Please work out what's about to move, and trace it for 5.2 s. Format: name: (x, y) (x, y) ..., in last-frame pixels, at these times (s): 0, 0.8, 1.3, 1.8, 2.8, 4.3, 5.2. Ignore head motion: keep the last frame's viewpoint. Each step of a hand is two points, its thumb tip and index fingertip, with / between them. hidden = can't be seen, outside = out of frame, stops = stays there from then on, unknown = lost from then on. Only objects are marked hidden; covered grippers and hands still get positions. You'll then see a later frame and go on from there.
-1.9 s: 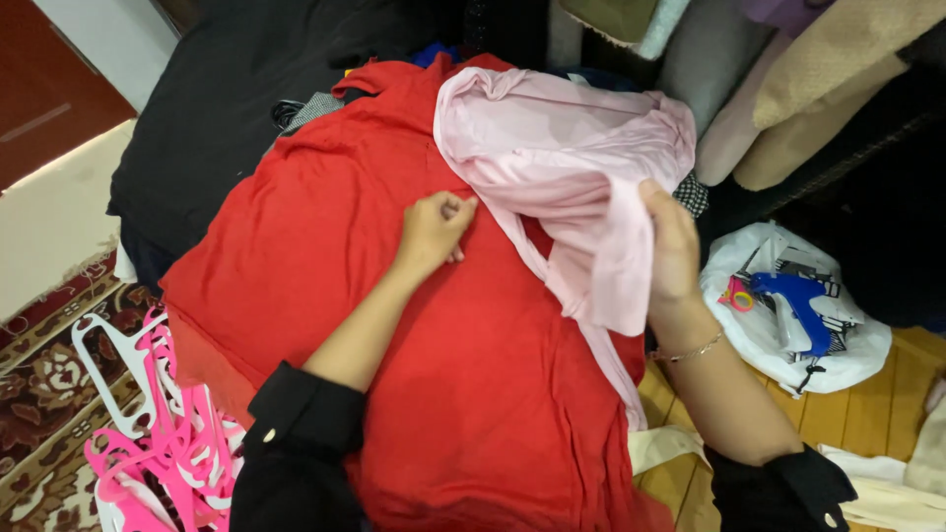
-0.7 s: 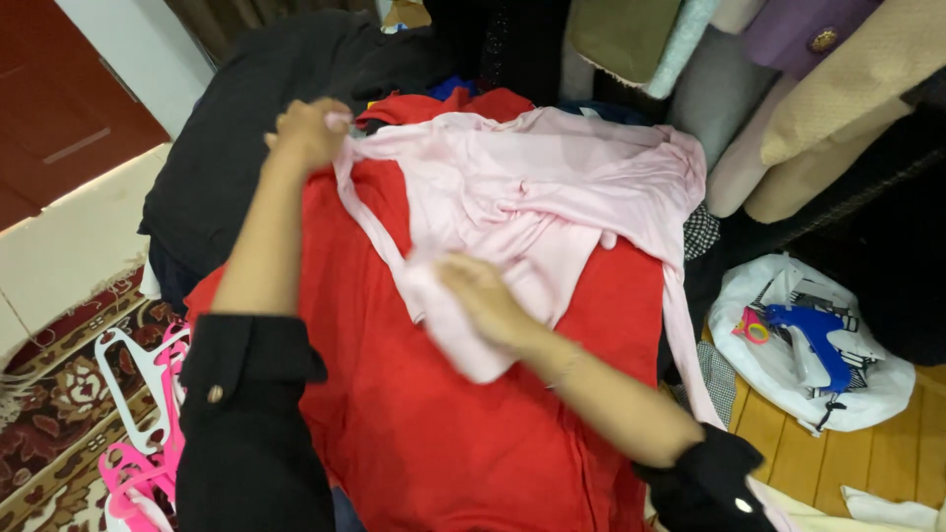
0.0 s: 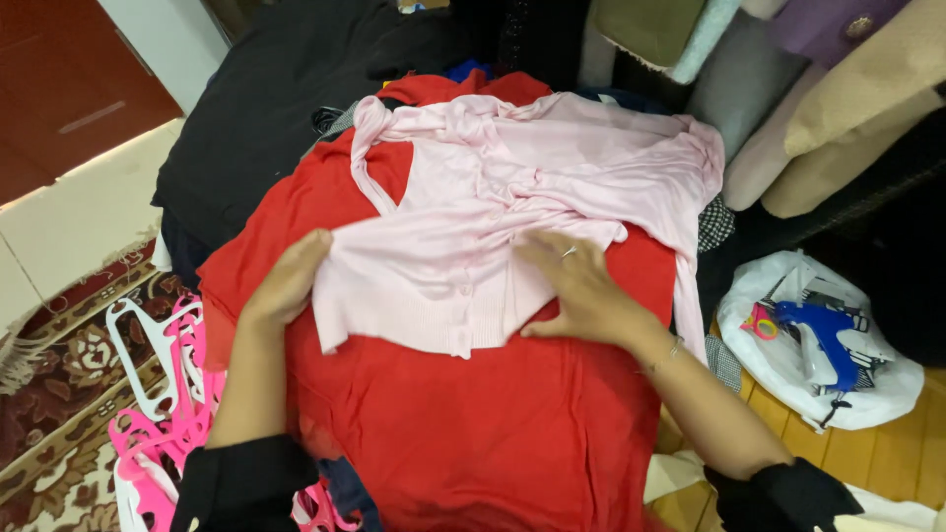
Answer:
pink button-up cardigan: (503, 222) (501, 243) (473, 270) (485, 277) (499, 267) (513, 246) (488, 258)
left hand: (329, 233)/(343, 236) (295, 299)/(302, 265) (204, 260)/(196, 251) (398, 177)/(405, 168) (539, 166)/(542, 160) (513, 64)/(510, 55) (636, 273)/(646, 227)
right hand: (524, 340)/(516, 252) (487, 422)/(478, 402) (437, 485)/(425, 477) (540, 239)/(536, 227) (594, 181)/(599, 160) (590, 180)/(581, 175) (688, 158)/(722, 135)

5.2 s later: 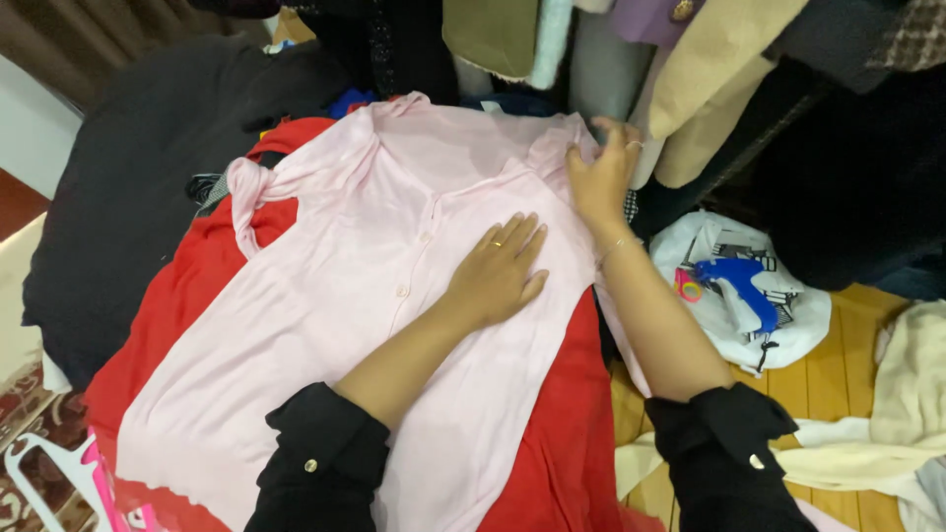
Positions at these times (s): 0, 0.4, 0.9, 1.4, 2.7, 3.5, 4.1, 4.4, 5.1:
pink button-up cardigan: (402, 296) (407, 295) (410, 294) (387, 310) (397, 296) (398, 311) (401, 302) stops
left hand: (546, 278)/(545, 230) (563, 316)/(569, 253) (576, 300)/(583, 252) (600, 281)/(596, 229) (508, 257)/(509, 213) (207, 236)/(137, 230) (192, 242)/(164, 231) (247, 239)/(234, 257) (173, 229)/(173, 222)
right hand: (572, 149)/(596, 122) (650, 101)/(659, 98) (621, 166)/(630, 147) (655, 370)/(657, 361) (466, 346)/(456, 317) (535, 240)/(530, 229) (541, 185)/(536, 165) (498, 228)/(513, 217) (497, 219)/(500, 225)

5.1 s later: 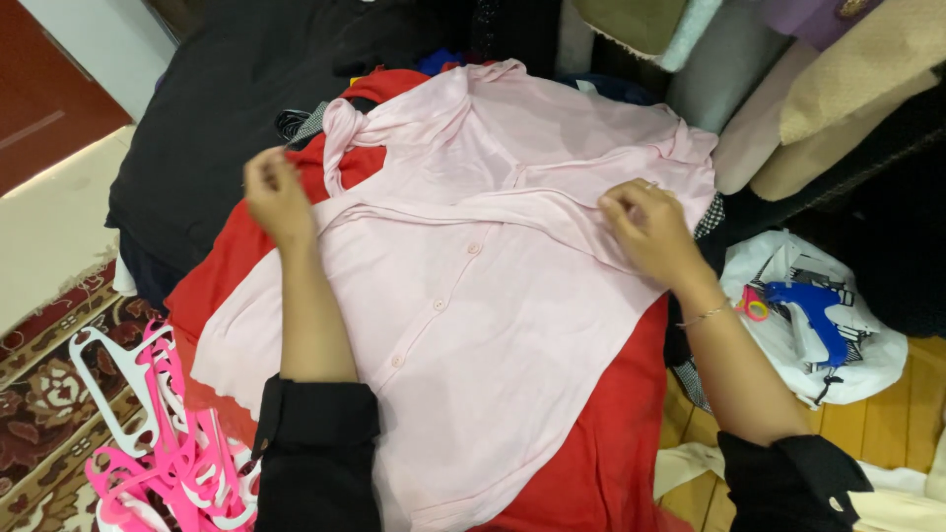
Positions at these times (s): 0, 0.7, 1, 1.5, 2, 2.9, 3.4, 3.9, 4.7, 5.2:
pink button-up cardigan: (463, 266) (459, 269) (460, 268) (456, 270) (462, 277) (427, 255) (549, 220) stops
cream long-sleeved top: (909, 502) (909, 502) (909, 502) (909, 502) (909, 502) (909, 502) (909, 502) (909, 502) outside outside
left hand: (278, 156)/(278, 150) (229, 175)/(240, 160) (234, 161)/(257, 156) (193, 158)/(180, 148) (502, 287)/(528, 291) (590, 255)/(620, 212) (798, 432)/(803, 406) outside outside outside
right hand: (601, 198)/(601, 206) (528, 237)/(522, 212) (528, 238)/(522, 212) (531, 233)/(523, 208) (538, 238)/(533, 213) (573, 329)/(578, 276) (890, 476)/(881, 450) outside outside outside

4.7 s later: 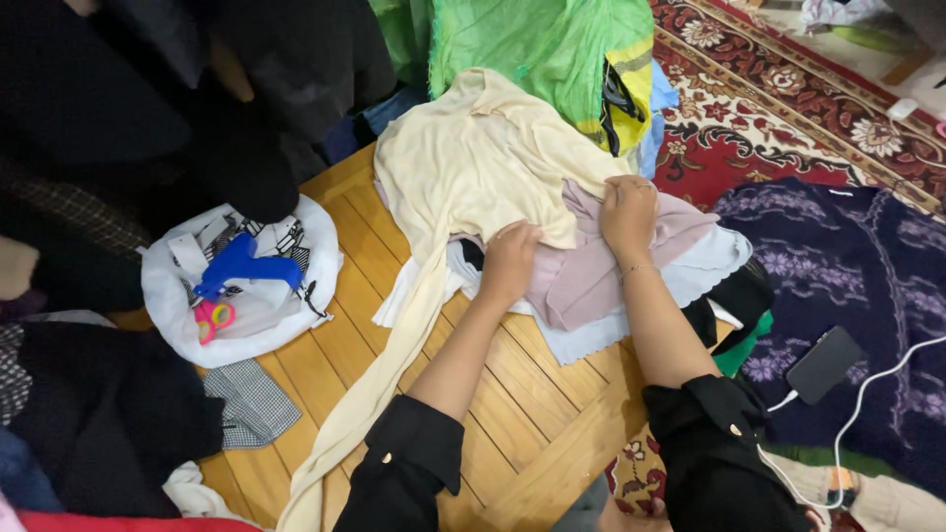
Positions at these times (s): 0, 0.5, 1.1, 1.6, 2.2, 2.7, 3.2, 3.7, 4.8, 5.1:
cream long-sleeved top: (488, 163) (481, 169) (473, 169) (476, 189) (441, 298) (412, 367) (376, 404) (350, 447) (356, 458) (349, 462)
left hand: (538, 230)/(541, 234) (504, 252)/(488, 243) (489, 247)/(487, 246) (444, 256)/(446, 255) (377, 403)/(380, 397) (343, 521)/(350, 509) (312, 430)/(326, 392) (321, 439)/(332, 401) (315, 406)/(311, 379) (307, 400)/(304, 378)
right hand: (610, 188)/(608, 184) (574, 196)/(600, 169) (591, 190)/(593, 181) (545, 223)/(541, 218) (385, 382)/(381, 378) (347, 467)/(339, 478) (432, 333)/(424, 310) (384, 393)/(377, 392) (382, 368)/(382, 362) (375, 377)/(371, 351)

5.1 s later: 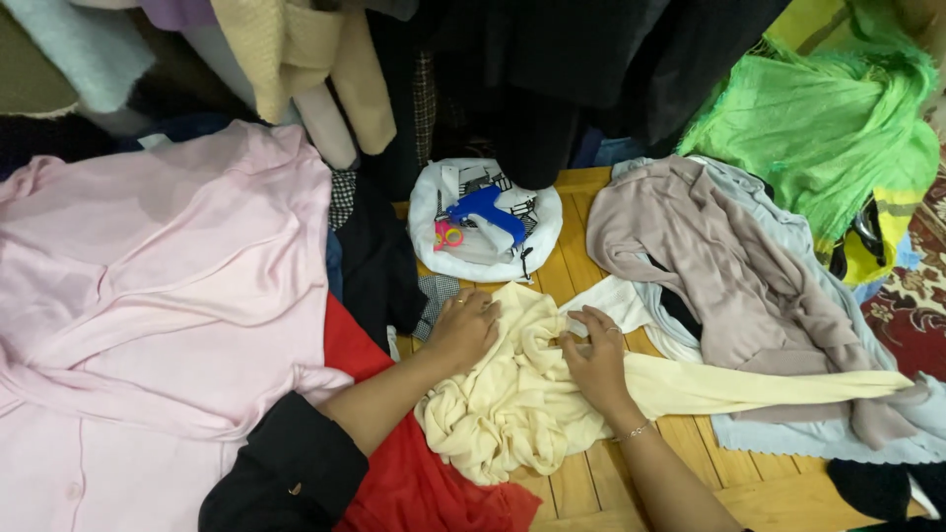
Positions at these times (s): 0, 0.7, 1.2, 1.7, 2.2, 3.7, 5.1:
left hand: (495, 324)/(498, 308) (480, 309)/(493, 286) (497, 305)/(486, 302) (490, 298)/(503, 288) (482, 294)/(492, 272) (548, 327)/(544, 328) (552, 331)/(556, 313)
right hand: (565, 336)/(571, 315) (580, 338)/(575, 312) (605, 321)/(602, 309) (582, 321)/(592, 312) (590, 317)/(588, 308) (564, 334)/(562, 332) (558, 333)/(560, 328)

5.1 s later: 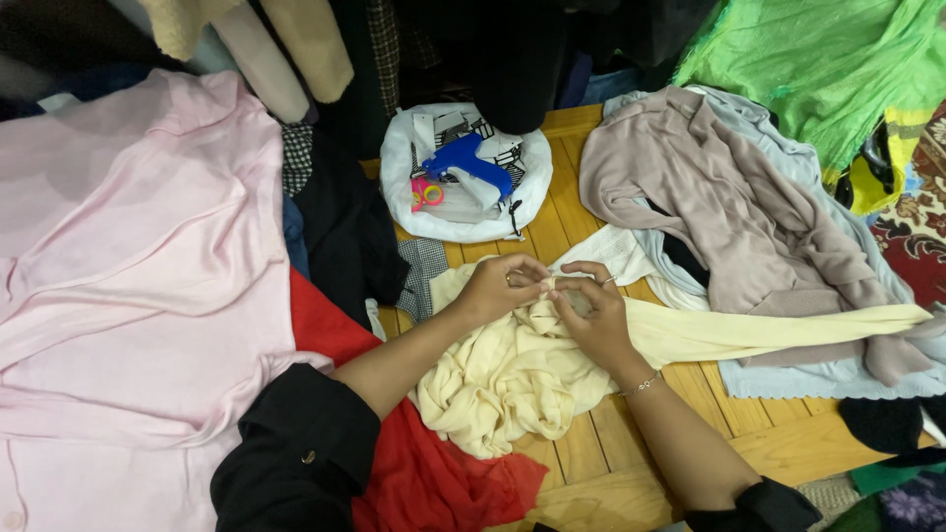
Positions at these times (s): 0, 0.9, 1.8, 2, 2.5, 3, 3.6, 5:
blue tagging gun: (466, 160) (466, 160) (452, 154) (464, 153) (548, 183) (552, 195) (552, 204) (635, 273)
left hand: (546, 291)/(550, 271) (480, 210)/(478, 203) (434, 195)/(438, 182) (433, 194)/(430, 175) (476, 218)/(482, 194) (483, 209)/(487, 193) (481, 214)/(489, 182) (519, 260)/(518, 249)
right hand: (553, 292)/(555, 287) (556, 289)/(559, 284) (456, 187)/(485, 158) (456, 200)/(489, 164) (537, 187)/(544, 182) (542, 211)/(543, 185) (540, 207)/(525, 206) (621, 251)/(595, 241)

